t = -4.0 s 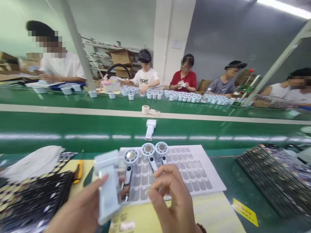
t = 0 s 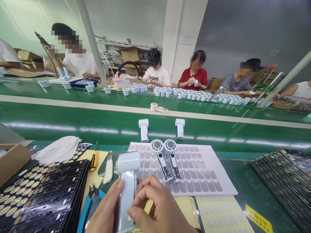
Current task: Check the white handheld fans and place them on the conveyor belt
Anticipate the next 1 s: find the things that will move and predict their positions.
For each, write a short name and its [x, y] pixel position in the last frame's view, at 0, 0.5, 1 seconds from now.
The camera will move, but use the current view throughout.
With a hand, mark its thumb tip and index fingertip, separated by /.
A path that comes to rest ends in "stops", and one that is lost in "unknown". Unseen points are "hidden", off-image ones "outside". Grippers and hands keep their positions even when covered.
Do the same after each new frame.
white handheld fan: [127, 186] [127, 165] [120, 121]
right hand: [132, 218]/[131, 217] [164, 173]/[163, 174] [218, 172]/[213, 160]

